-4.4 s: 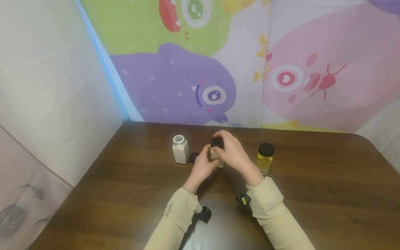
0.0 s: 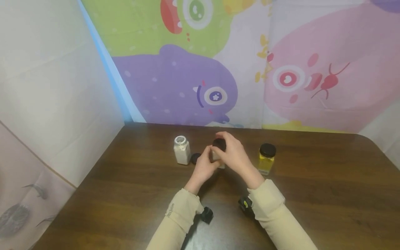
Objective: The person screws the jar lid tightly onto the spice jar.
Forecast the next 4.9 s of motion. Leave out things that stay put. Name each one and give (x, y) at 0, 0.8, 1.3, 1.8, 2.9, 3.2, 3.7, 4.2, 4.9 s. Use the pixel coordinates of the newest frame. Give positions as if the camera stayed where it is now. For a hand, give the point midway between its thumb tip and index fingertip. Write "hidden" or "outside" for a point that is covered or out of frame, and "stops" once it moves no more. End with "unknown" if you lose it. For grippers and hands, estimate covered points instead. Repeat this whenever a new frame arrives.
glass spice jar with beige powder: (217, 157) (218, 156) (218, 156) (218, 157) (220, 158) (223, 158) (228, 157) (230, 157) (233, 157)
black jar lid: (219, 144) (219, 144) (219, 143) (219, 143) (222, 145) (226, 145) (231, 144) (229, 145) (233, 145)
left hand: (217, 152) (219, 151) (219, 151) (218, 152) (219, 154) (223, 154) (228, 153) (220, 153) (187, 137)
right hand: (212, 139) (218, 141) (213, 141) (215, 144) (219, 146) (222, 146) (226, 144) (222, 140) (205, 143)

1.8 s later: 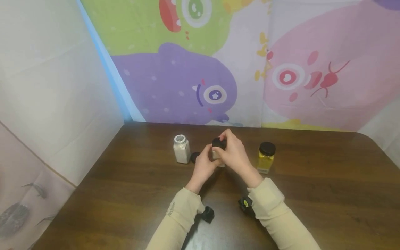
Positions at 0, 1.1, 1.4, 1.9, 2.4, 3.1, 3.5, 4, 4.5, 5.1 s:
glass spice jar with beige powder: (217, 156) (219, 156) (222, 157) (228, 156) (230, 156) stops
black jar lid: (219, 142) (222, 144) (225, 144) (230, 142) (228, 144) (233, 144) stops
left hand: (218, 150) (219, 153) (223, 153) (227, 152) (220, 151) (187, 136) (179, 140) (180, 145) (181, 147) (182, 148)
right hand: (215, 142) (218, 145) (222, 145) (226, 143) (222, 139) (205, 142) (197, 148) (194, 151) stops

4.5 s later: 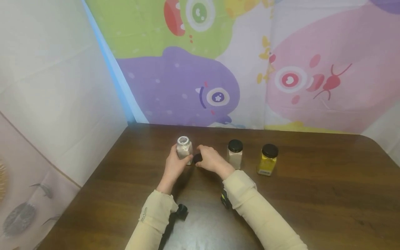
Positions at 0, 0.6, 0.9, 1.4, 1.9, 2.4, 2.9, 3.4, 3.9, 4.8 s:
black jar lid: (198, 158) (199, 156) (201, 149) (197, 138) (186, 140) stops
right hand: (195, 155) (197, 154) (197, 146) (193, 136) (184, 137) (184, 140) (184, 141) (183, 141) (185, 142) (188, 139)

